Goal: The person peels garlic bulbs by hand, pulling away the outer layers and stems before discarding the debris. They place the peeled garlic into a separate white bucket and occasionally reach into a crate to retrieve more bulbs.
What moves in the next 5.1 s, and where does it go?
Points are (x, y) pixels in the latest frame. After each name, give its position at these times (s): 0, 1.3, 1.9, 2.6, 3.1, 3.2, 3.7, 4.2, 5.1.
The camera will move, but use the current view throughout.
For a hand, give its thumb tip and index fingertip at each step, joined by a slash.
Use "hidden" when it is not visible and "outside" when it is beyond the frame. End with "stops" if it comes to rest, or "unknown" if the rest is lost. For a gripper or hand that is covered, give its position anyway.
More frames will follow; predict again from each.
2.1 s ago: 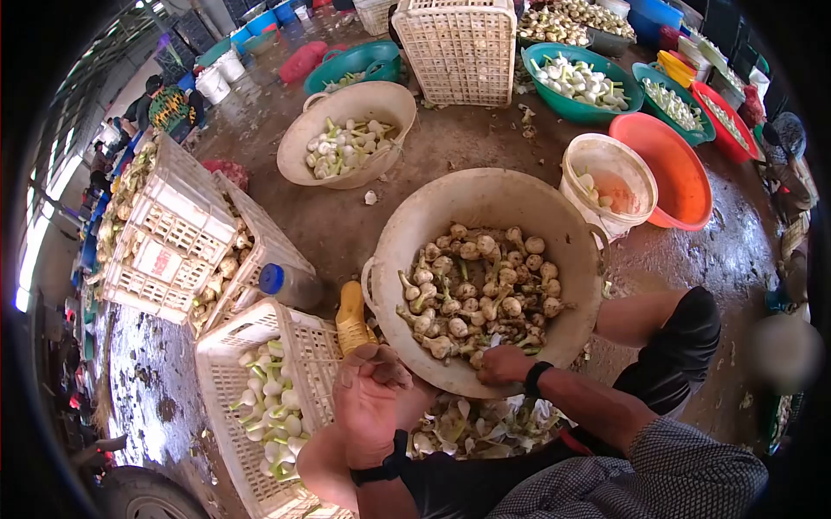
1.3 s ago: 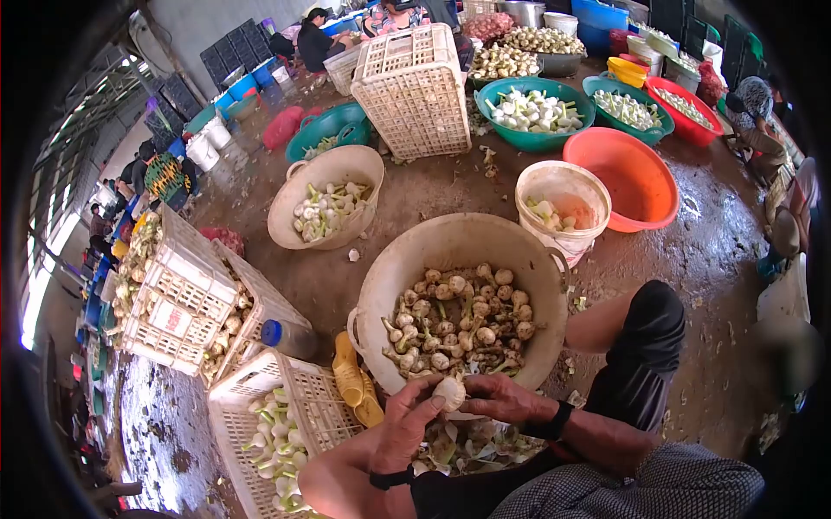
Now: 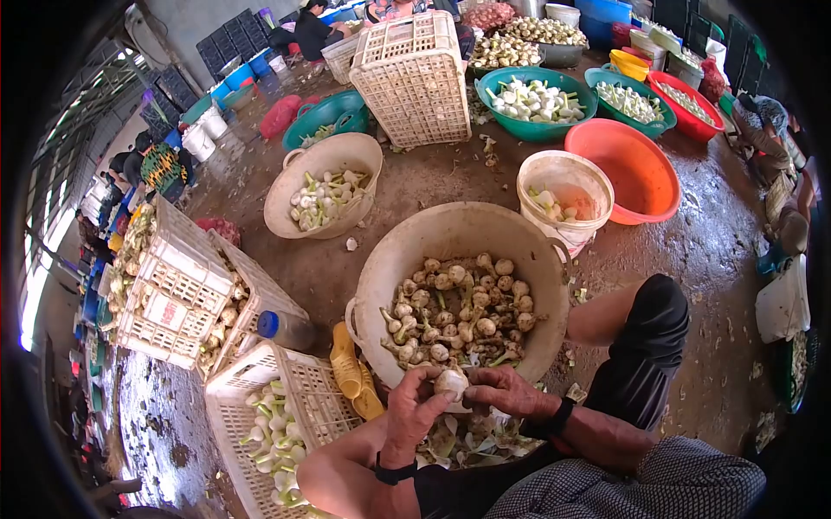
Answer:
garlic bulb with green stem: (451, 385) (459, 385) (463, 395) (434, 386) (443, 387) (445, 387) (446, 390) (452, 392) (453, 391)
left hand: (451, 395)/(441, 371) (462, 395)/(448, 373) (461, 400)/(456, 378) (412, 382)/(426, 368) (421, 379)/(437, 370) (424, 378)/(438, 370) (424, 379)/(442, 373) (433, 380)/(451, 376) (433, 381)/(449, 375)
right hand: (469, 392)/(467, 396) (476, 392)/(477, 400) (480, 388)/(481, 392) (467, 393)/(468, 403) (471, 400)/(469, 410) stops

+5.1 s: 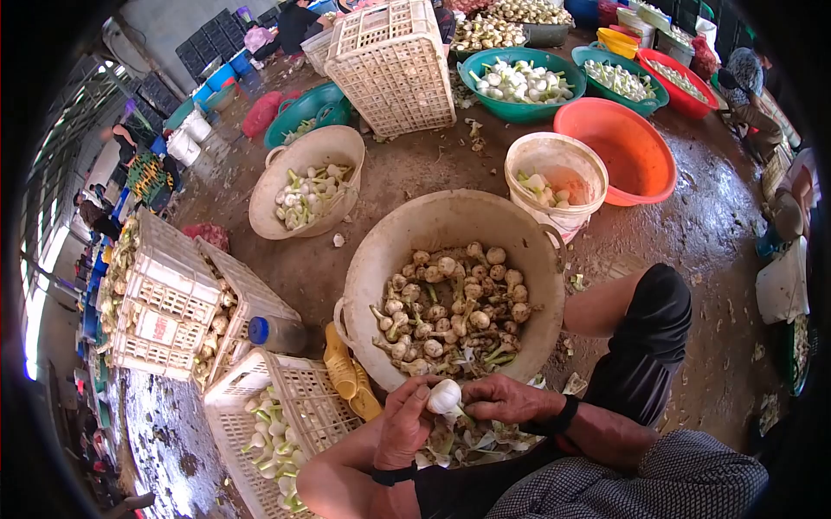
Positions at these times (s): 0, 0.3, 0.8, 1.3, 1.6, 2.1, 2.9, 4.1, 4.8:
left hand: (421, 388)/(439, 379) (422, 386)/(439, 380) (420, 385)/(436, 374) (422, 393)/(437, 372) (429, 387)/(437, 370) (439, 391)/(441, 372) (453, 399)/(449, 379) (450, 396)/(448, 390) (456, 399)/(455, 392)
right hand: (470, 409)/(468, 415) (472, 414)/(465, 415) (464, 402)/(462, 408) (463, 398)/(470, 408) (466, 392)/(471, 402) (466, 393)/(463, 396) (466, 384)/(466, 385) (466, 387)/(461, 380) (466, 395)/(459, 391)

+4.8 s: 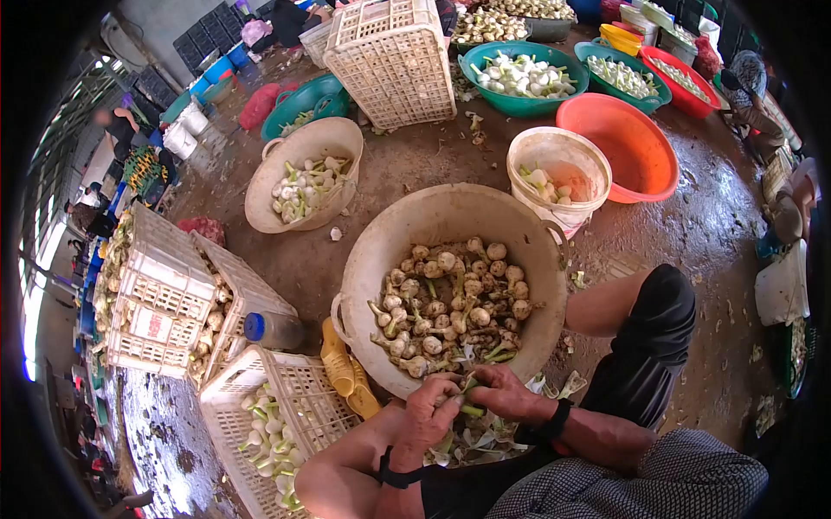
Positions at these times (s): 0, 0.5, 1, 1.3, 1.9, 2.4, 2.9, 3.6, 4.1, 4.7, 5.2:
garlic bulb with green stem: (449, 402) (452, 398) (410, 390) (464, 422) (450, 384) (450, 403) (459, 417) (429, 383) (320, 394) hidden hidden
garlic outer peel: hidden hidden (455, 403) (467, 381) (476, 386) (482, 395) (484, 398) hidden hidden hidden hidden
left hand: (457, 400)/(457, 392) (450, 394)/(450, 390) (398, 381)/(404, 372) (463, 425)/(466, 412) (461, 389)/(458, 375) (461, 414)/(462, 385) (470, 435)/(481, 395) (422, 382)/(431, 361) (297, 398)/(310, 372) (296, 458)/(304, 417) unknown
right hand: (468, 396)/(460, 391) (473, 379)/(465, 377) (469, 385)/(464, 384) (484, 365)/(478, 361) (477, 375)/(472, 372) (484, 384)/(477, 381) (500, 379)/(493, 377) (465, 423)/(463, 423) (461, 435)/(459, 430) (466, 427)/(465, 424) (466, 434)/(464, 427)

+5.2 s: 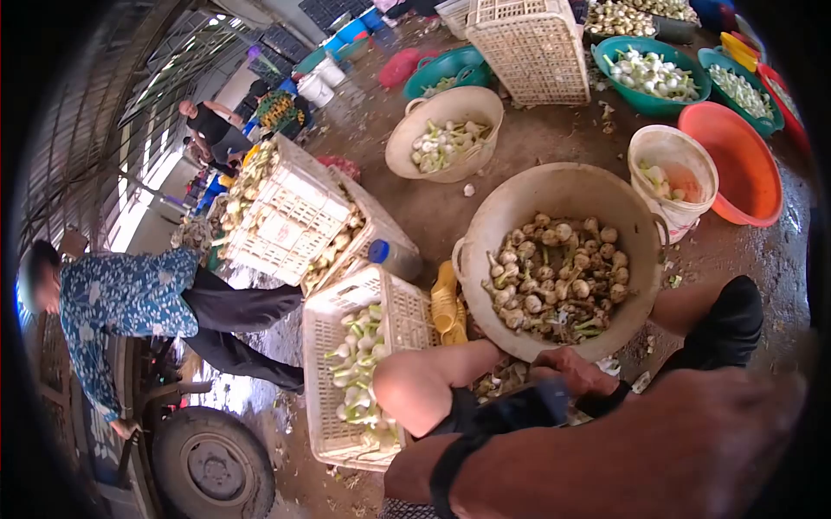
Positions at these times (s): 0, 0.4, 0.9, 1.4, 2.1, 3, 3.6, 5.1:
right hand: (536, 375)/(537, 372) (567, 347)/(565, 355) (579, 335)/(576, 342) (592, 322)/(593, 328) (557, 322)/(558, 315) (562, 332)/(562, 333) (565, 322)/(568, 315) (568, 312)/(562, 318)

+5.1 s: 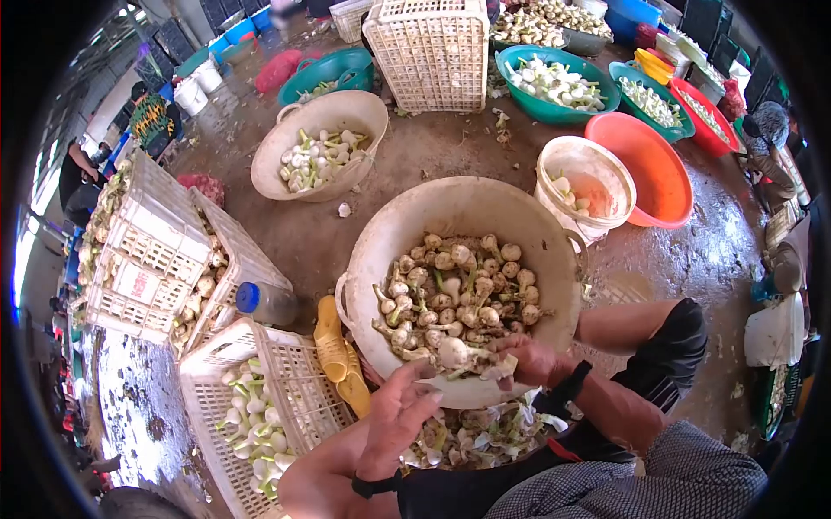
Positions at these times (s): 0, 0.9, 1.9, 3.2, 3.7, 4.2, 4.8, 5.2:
garlic bulb with green stem: (453, 353) (458, 399) (462, 400) (462, 406) (451, 409) (468, 411) (470, 406) (461, 407)
left hand: (438, 393)/(432, 364) (466, 419)/(457, 379) (465, 417)/(459, 380) (478, 432)/(466, 389) (455, 436)/(454, 384) (475, 438)/(474, 389) (477, 428)/(468, 388) (468, 426)/(462, 391)
right hand: (495, 357)/(488, 365) (478, 402)/(474, 404) (482, 403)/(472, 405) (485, 419)/(487, 413) (492, 400)/(482, 398) (491, 417)/(494, 410) (494, 410)/(498, 417) (490, 421)/(498, 435)

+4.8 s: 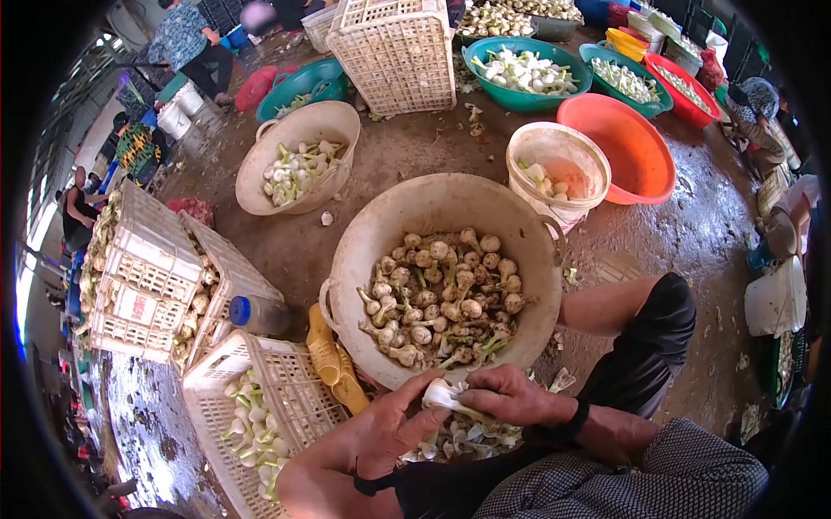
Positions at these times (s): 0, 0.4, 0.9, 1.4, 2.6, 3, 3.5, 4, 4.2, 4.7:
garlic bulb with green stem: (441, 396) (431, 397) (440, 399) (441, 391) (473, 382) (458, 375) (472, 385) (474, 382) (471, 378) (471, 385)
left hand: (448, 416)/(441, 379) (436, 414)/(433, 381) (440, 414)/(438, 383) (441, 406)/(443, 375) (464, 412)/(458, 408) (455, 412)/(461, 410) (473, 418)/(470, 420) (457, 399)/(467, 399) (471, 397)/(466, 392) (467, 396)/(464, 391)
right hand: (464, 398)/(472, 406) (460, 409)/(471, 424) (465, 411)/(475, 425) (462, 411)/(463, 410) (493, 341)/(491, 338) (477, 371)/(479, 377) (478, 381)/(467, 383) (478, 371)/(467, 381) (476, 370)/(467, 374) (478, 371)/(469, 386)

